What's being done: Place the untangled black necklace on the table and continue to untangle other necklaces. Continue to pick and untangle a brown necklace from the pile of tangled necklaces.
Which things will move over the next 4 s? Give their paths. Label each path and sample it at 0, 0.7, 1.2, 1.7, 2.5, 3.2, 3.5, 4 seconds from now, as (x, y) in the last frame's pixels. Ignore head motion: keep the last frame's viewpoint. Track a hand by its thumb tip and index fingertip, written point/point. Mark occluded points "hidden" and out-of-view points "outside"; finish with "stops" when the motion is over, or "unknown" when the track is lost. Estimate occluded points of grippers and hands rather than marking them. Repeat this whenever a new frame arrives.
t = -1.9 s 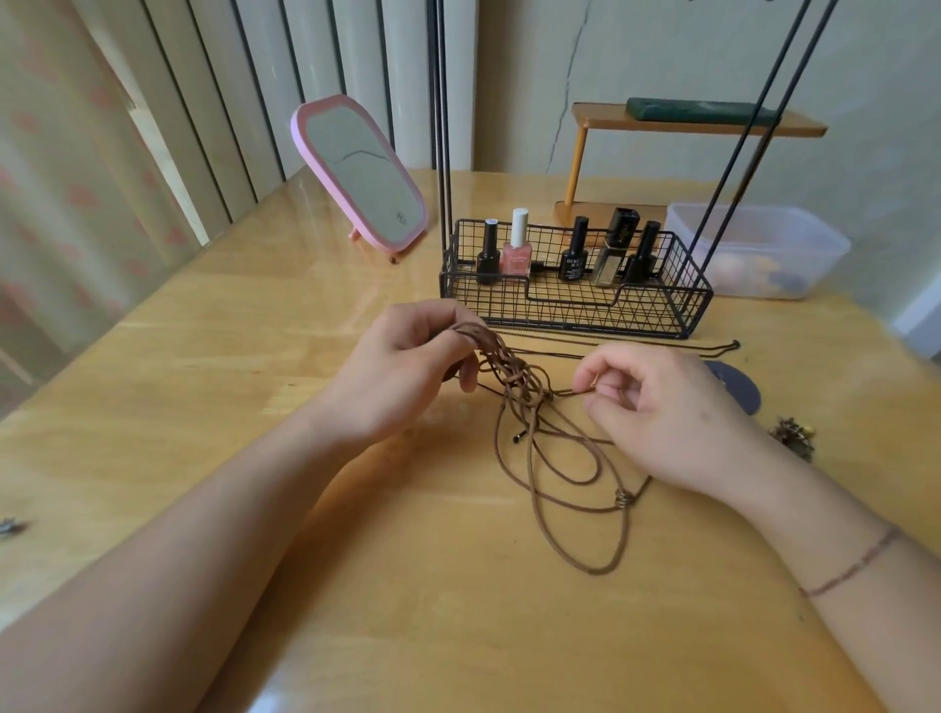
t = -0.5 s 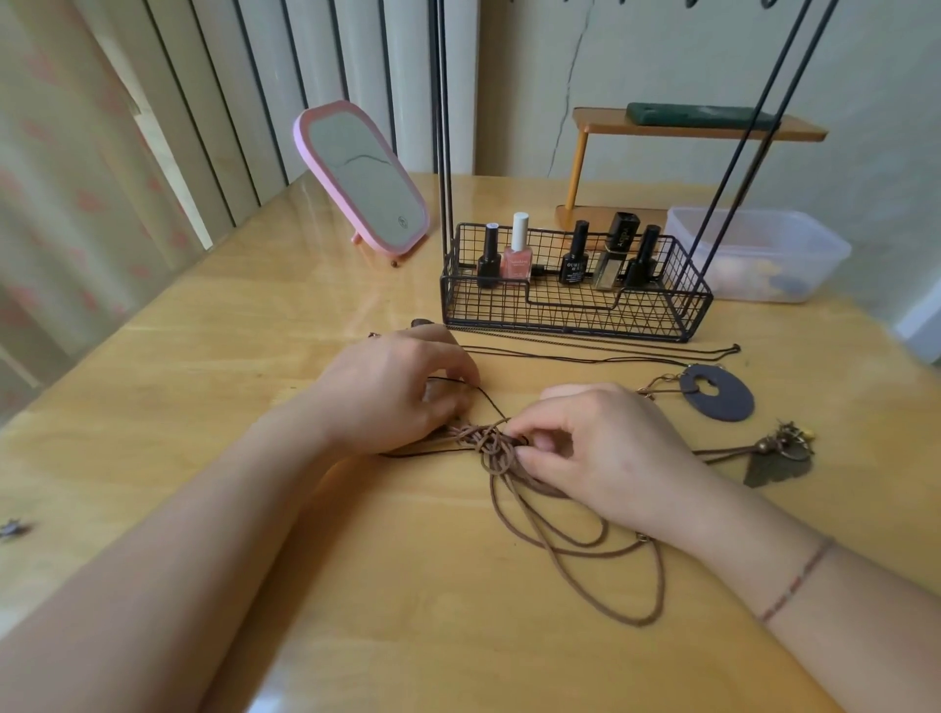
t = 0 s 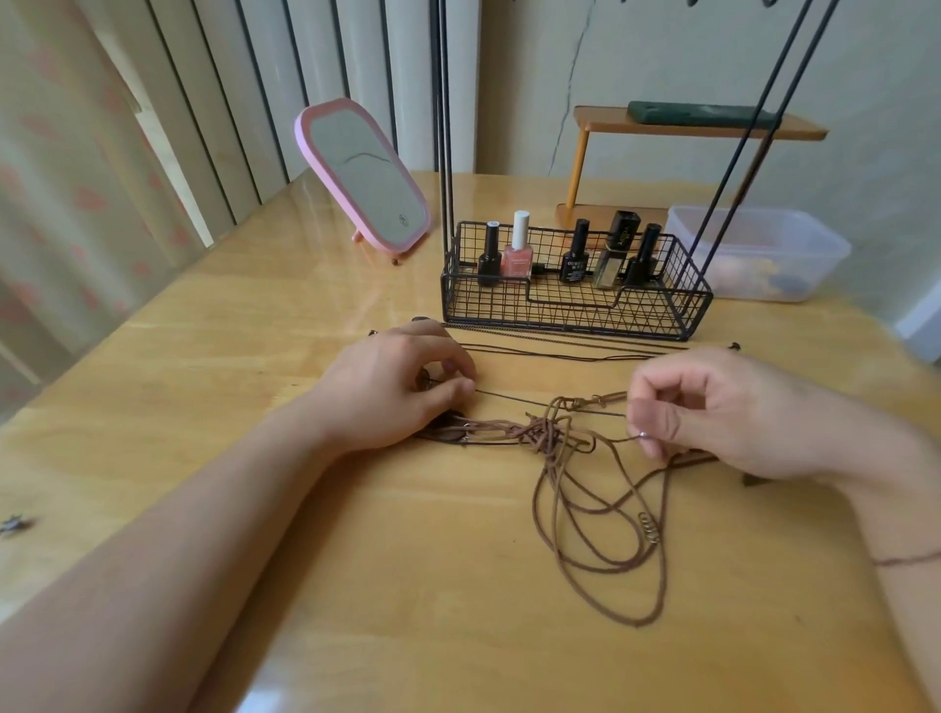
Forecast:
tangled bunch of cord necklaces: (551, 437) (638, 390) (661, 386) (600, 359) (514, 379) (559, 376) (558, 395) (462, 446)
left hand: (470, 382)/(474, 379) (480, 433)/(471, 403) (454, 401)/(453, 409) (376, 271)/(395, 290) (300, 238)/(292, 264) (418, 310)/(399, 321) (415, 326)/(398, 328) (347, 334)/(327, 322)
right hand: (632, 408)/(646, 436) (835, 240)/(842, 204) (863, 243)/(883, 222) (776, 285)/(788, 265) (659, 382)/(626, 375) (754, 288)/(744, 329) (691, 299)/(693, 331) (495, 612)/(450, 565)

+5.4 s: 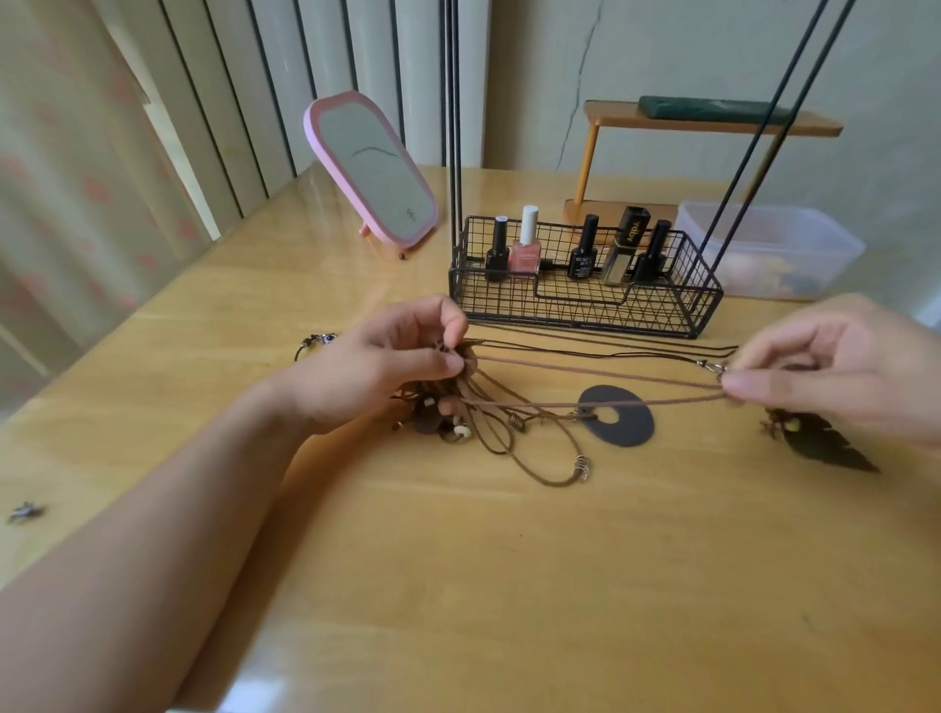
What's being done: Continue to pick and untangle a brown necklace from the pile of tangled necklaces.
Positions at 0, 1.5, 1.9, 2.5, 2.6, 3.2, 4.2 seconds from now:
tangled bunch of cord necklaces: (459, 394) hidden hidden (504, 412) (505, 416) (503, 415) (508, 410)

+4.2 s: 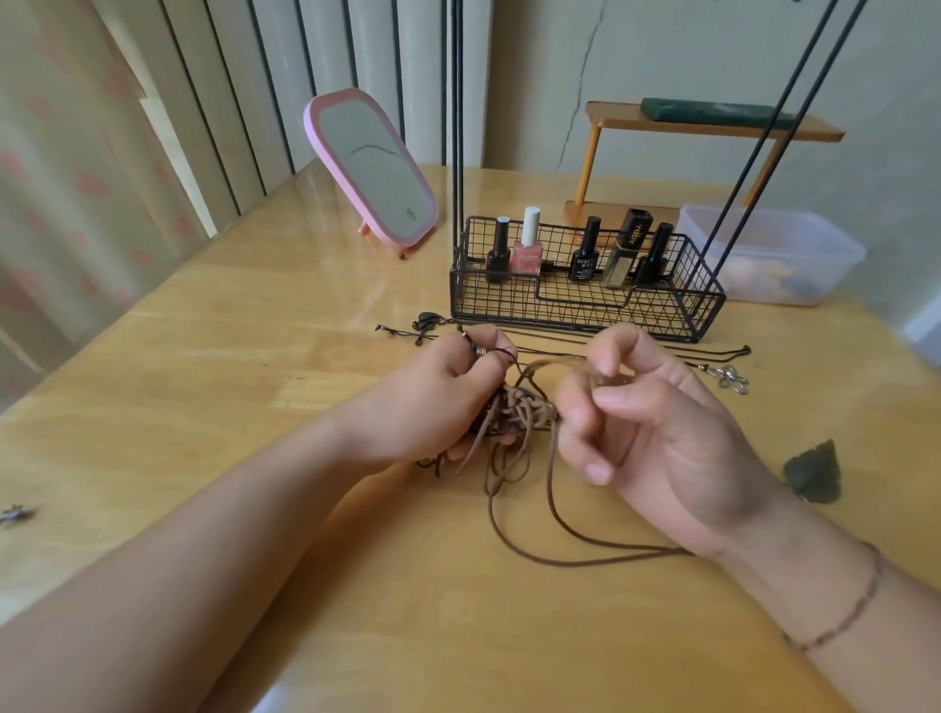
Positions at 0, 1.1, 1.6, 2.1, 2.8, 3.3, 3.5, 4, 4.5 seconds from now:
tangled bunch of cord necklaces: (512, 415) (508, 417) (500, 400) (511, 419) (503, 428) (506, 438) (508, 442) (535, 435) (519, 439)
left hand: (510, 346)/(515, 371) (504, 342)/(514, 373) (492, 336)/(494, 358) (520, 400)/(524, 409) (518, 389)/(546, 378) (505, 416)/(553, 385) (518, 414)/(553, 381) (548, 414)/(562, 428) (554, 413)/(513, 445)
right hand: (596, 418)/(607, 390) (573, 398)/(573, 441) (881, 244)/(828, 302) (640, 333)/(627, 401) (553, 418)/(563, 407) (536, 446)/(534, 427) (544, 444)/(527, 430) (578, 415)/(584, 423) (655, 347)/(636, 329)

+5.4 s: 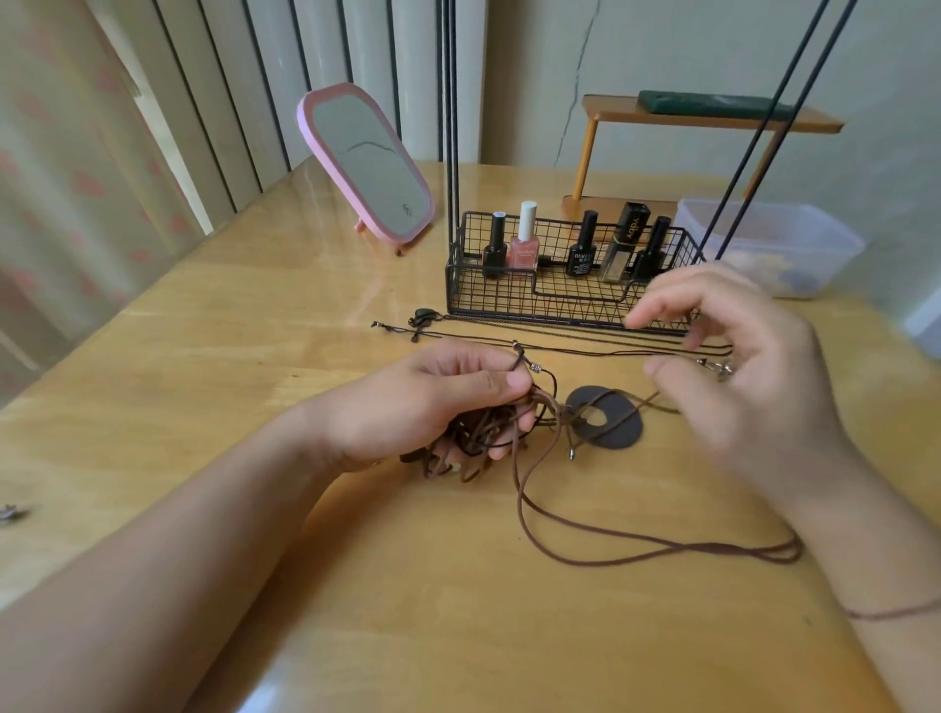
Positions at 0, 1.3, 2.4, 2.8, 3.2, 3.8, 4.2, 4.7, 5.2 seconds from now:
tangled bunch of cord necklaces: (503, 426) (502, 426) (487, 399) (497, 408) (490, 401) (496, 399) (502, 399) (499, 395) (488, 395)
left hand: (529, 376)/(525, 427) (544, 376)/(506, 433) (518, 350)/(530, 356) (519, 382)/(536, 362) (507, 373)/(516, 353) (509, 398)/(519, 357) (515, 397)/(524, 352) (519, 396)/(526, 360) (505, 377)/(509, 357)
right hand: (638, 351)/(622, 328) (559, 392)/(577, 443) (552, 408)/(553, 414) (564, 391)/(565, 351) (573, 410)/(578, 467) (580, 351)/(584, 359) (548, 420)/(567, 406) (577, 396)/(586, 419) (801, 247)/(783, 334)

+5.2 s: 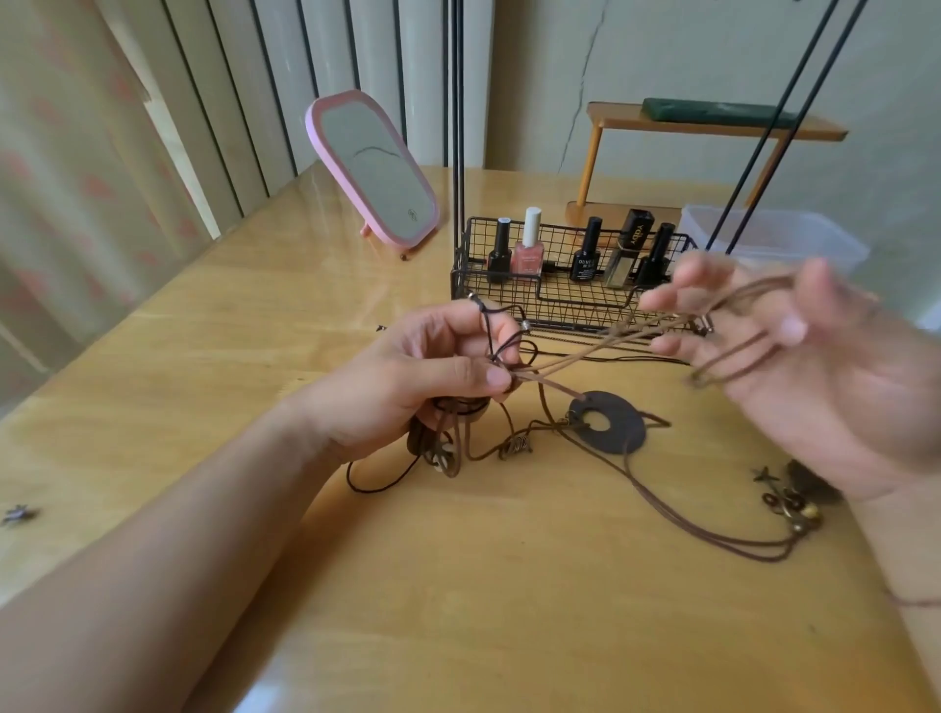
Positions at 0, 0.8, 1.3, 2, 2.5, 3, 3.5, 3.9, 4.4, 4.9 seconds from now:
tangled bunch of cord necklaces: (493, 400) (505, 408) (510, 417) (540, 411) (534, 430) (537, 434) (521, 379) (526, 411) stops
left hand: (510, 382)/(513, 362) (516, 370)/(528, 330) (539, 391)/(540, 343) (519, 349)/(486, 322) (557, 393)/(558, 378) (545, 392)/(543, 389) (497, 327)/(494, 329) (499, 370)/(539, 370) (507, 363)/(530, 364) (511, 381)/(519, 363)
right hand: (803, 256)/(785, 342) (546, 418)/(548, 387) (563, 425)/(561, 414) (570, 395)/(579, 403) (576, 393)/(581, 389) (574, 392)/(559, 404) (657, 351)/(628, 354) (674, 338)/(670, 346) (591, 375)/(596, 366) (527, 444)/(534, 387)

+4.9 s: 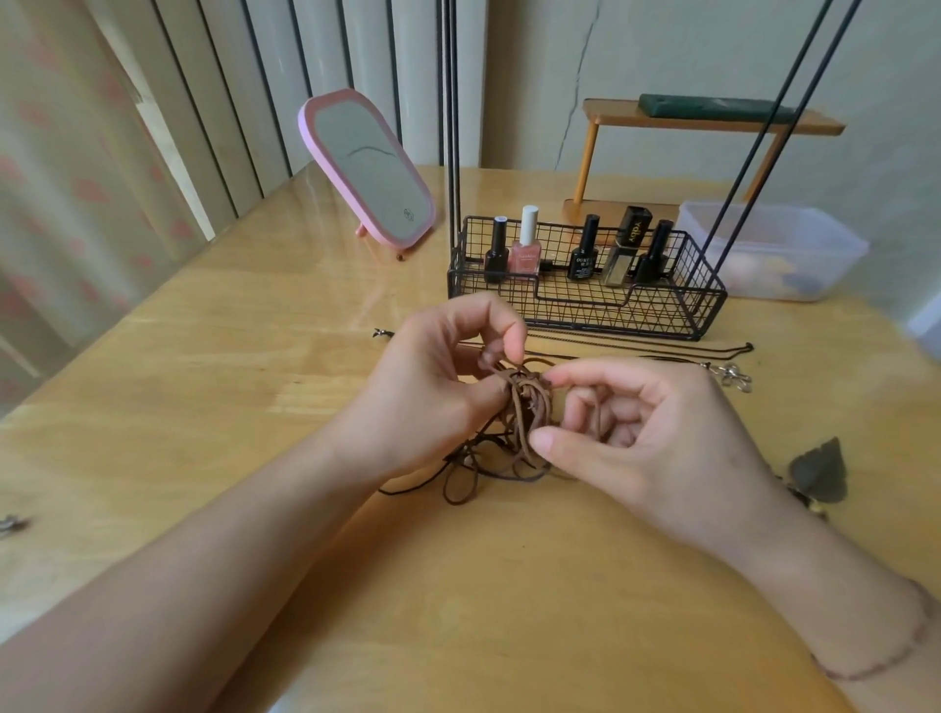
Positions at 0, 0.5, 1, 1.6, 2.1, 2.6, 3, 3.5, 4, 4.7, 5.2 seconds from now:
tangled bunch of cord necklaces: (523, 412) (520, 397) (542, 396) (559, 411) (583, 413) (614, 349) (612, 368) (579, 373) (548, 412) (689, 321) (763, 375)
left hand: (510, 382)/(518, 364) (492, 343)/(518, 340) (527, 340)/(549, 338) (556, 391)/(558, 334) (519, 358)/(519, 330) (497, 361)/(518, 316) (545, 422)/(558, 403) (559, 416)/(545, 428) (566, 413)/(557, 419) (588, 467)/(582, 439) (525, 388)/(527, 402)
right hand: (526, 447)/(533, 389) (566, 425)/(568, 459) (526, 447)/(556, 358) (558, 391)/(568, 370) (598, 365)/(581, 367) (695, 285)/(658, 292) (676, 295)/(654, 270) (660, 317)/(641, 311) (552, 406)/(552, 380) (752, 261)/(707, 240) unknown

